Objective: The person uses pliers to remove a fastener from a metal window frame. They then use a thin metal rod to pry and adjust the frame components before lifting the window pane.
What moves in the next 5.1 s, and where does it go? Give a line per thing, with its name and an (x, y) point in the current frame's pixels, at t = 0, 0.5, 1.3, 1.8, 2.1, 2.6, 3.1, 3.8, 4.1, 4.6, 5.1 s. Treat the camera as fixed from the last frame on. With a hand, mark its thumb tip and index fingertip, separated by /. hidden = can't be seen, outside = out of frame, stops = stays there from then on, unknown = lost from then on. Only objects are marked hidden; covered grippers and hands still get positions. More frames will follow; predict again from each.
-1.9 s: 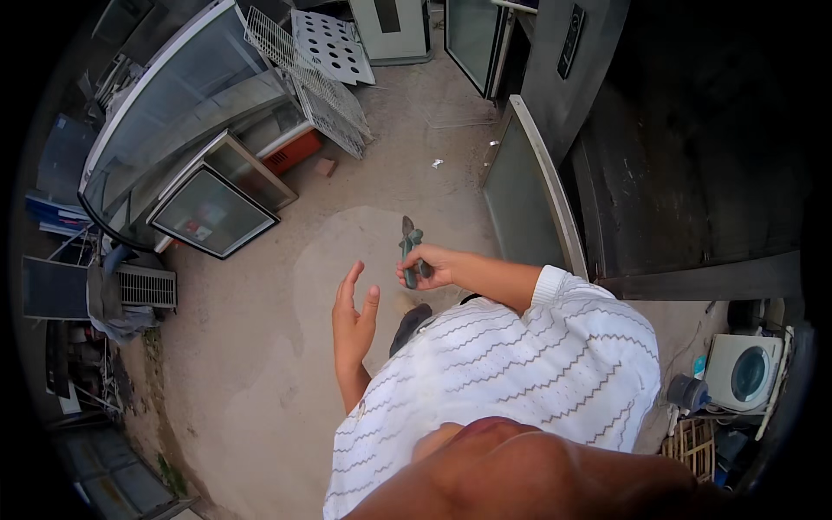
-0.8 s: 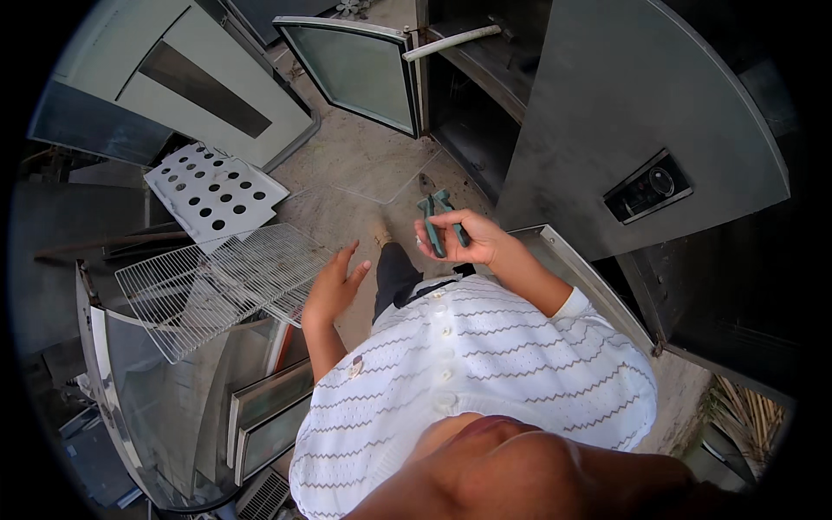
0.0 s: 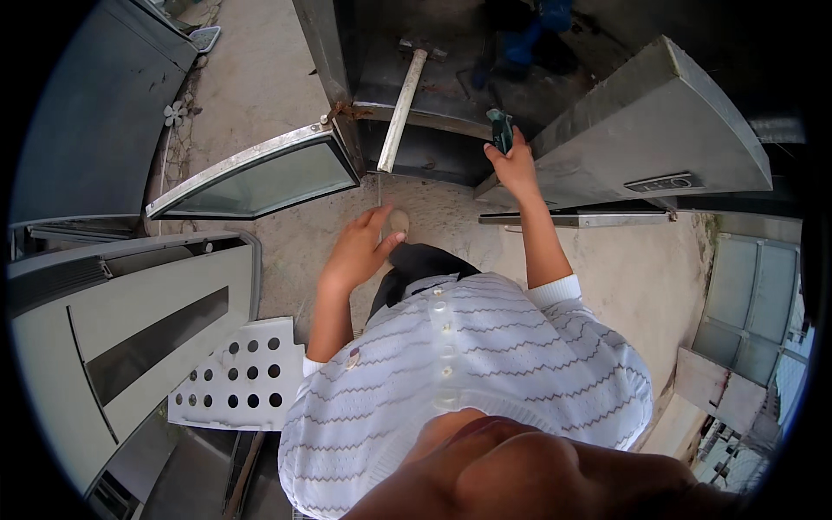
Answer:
hammer with a white handle: (403, 107) (403, 107) (401, 100) (424, 105) (424, 148) stops
thin metal rod (hex key): (462, 82) (462, 82) (446, 104) (433, 123) (383, 149) (346, 139) (341, 131) stops
left hand: (399, 235)/(388, 205) (335, 211)/(322, 190) (391, 180)/(387, 185) (427, 189)/(429, 195) (356, 165)/(369, 171) (311, 138)/(307, 118) (341, 125)/(324, 98) (338, 122)/(324, 100) (337, 120)/(324, 99) (336, 123)/(326, 102) (338, 127)/(328, 108)
right hand: (490, 145)/(513, 126) (491, 102)/(490, 89) (459, 85)/(467, 77) (437, 118)/(427, 108) (383, 148)/(374, 142) (348, 142)/(347, 145) (347, 131)/(345, 137) (345, 127)/(342, 137) (343, 125)/(338, 132) (347, 132)/(350, 129) (347, 126)/(351, 124)

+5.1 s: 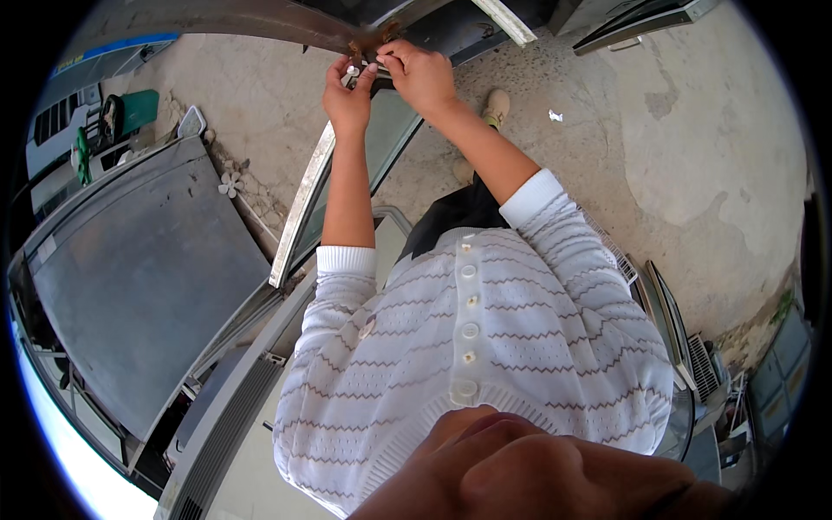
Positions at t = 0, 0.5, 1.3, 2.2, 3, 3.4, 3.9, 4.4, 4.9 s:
right hand: (384, 58)/(386, 53) (388, 48)/(385, 50) (403, 43)/(403, 51) (354, 80)/(357, 73) (383, 72)/(387, 70) (404, 52)/(403, 58) (399, 58)/(398, 59) (400, 52)/(398, 51) (403, 48)/(405, 52)

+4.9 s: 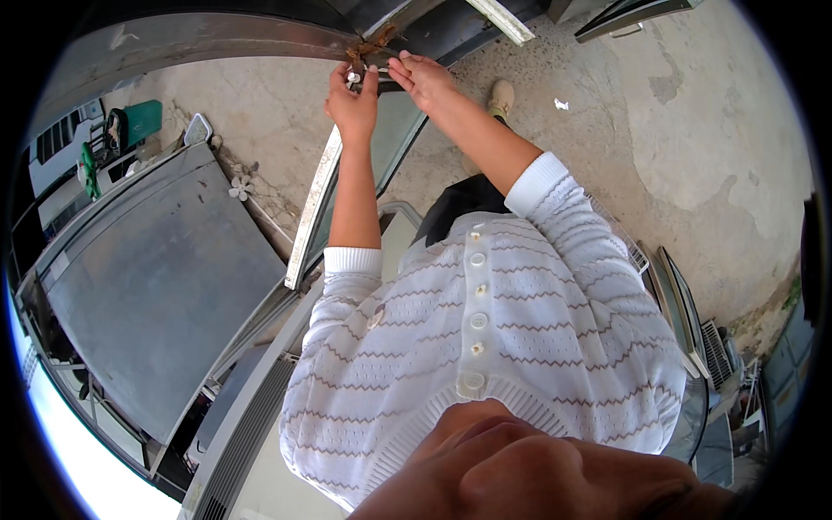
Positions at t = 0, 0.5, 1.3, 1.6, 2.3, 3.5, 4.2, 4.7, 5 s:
left hand: (377, 70)/(349, 65) (380, 69)/(348, 65) (382, 70)/(347, 63) (382, 71)/(347, 63) (374, 78)/(350, 63) (381, 85)/(342, 75) (380, 78)/(344, 76) (381, 73)/(346, 65) (378, 68)/(327, 54)
right hand: (402, 50)/(404, 54) (401, 46)/(403, 50) (398, 48)/(404, 53) (400, 47)/(404, 55) (357, 74)/(367, 68) (398, 49)/(396, 57) (400, 43)/(399, 52) (399, 51)/(395, 56) (396, 53)/(393, 54)

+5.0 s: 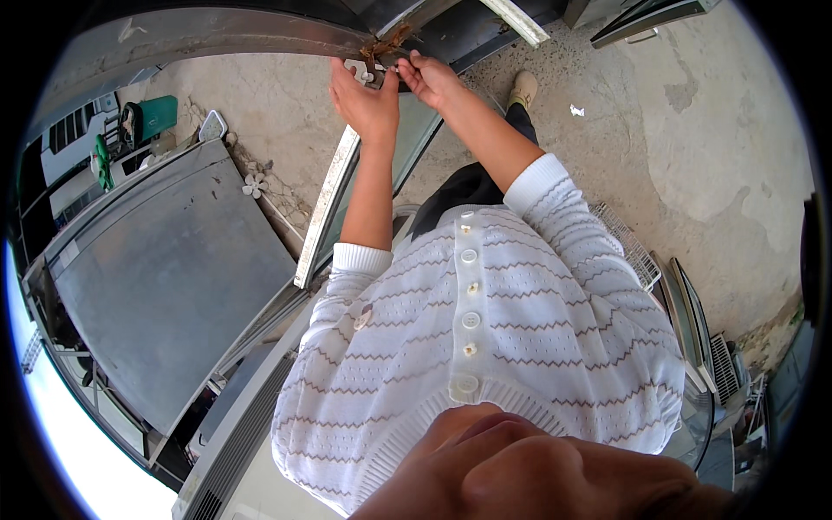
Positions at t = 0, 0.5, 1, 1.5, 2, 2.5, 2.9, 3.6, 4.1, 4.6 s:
left hand: (393, 68)/(341, 53) (394, 68)/(347, 48) (393, 70)/(351, 49) (387, 76)/(341, 55) (391, 96)/(389, 95) (398, 77)/(384, 82) (392, 70)/(342, 56) (394, 69)/(357, 50) stops
right hand: (411, 54)/(408, 55) (412, 51)/(409, 54) (409, 41)/(413, 49) (356, 82)/(367, 74) (416, 51)/(417, 59) (416, 48)/(417, 56) (414, 48)/(411, 56) (412, 57)/(406, 57) stops

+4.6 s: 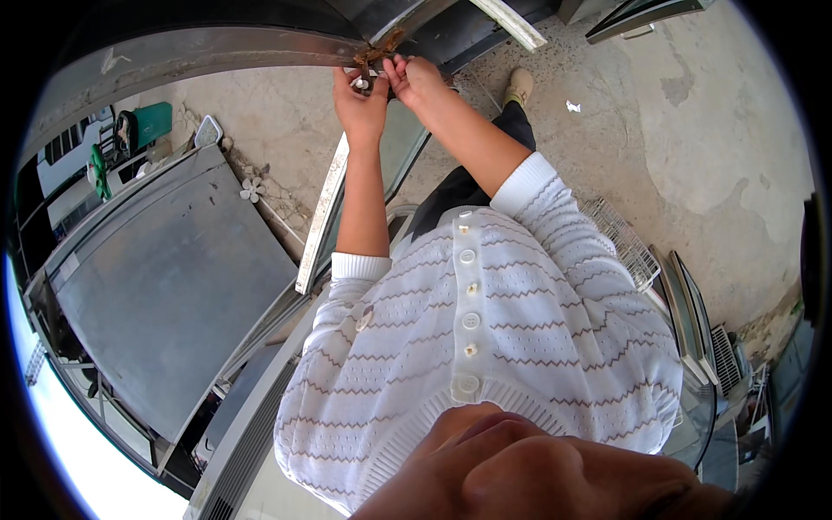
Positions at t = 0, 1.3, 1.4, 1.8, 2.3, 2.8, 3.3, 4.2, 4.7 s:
left hand: (383, 75)/(348, 54) (390, 76)/(339, 56) (391, 77)/(337, 56) (393, 80)/(339, 56) (384, 79)/(359, 62) (391, 101)/(340, 80) (390, 111)/(350, 100) (382, 75)/(355, 70) (386, 87)/(355, 67)
right hand: (405, 59)/(401, 56) (401, 61)/(406, 62) (400, 61)/(406, 63) (390, 65)/(399, 65) (367, 83)/(361, 78) (383, 82)/(385, 73) (400, 56)/(404, 60) (399, 56)/(404, 62) (380, 73)/(387, 67)

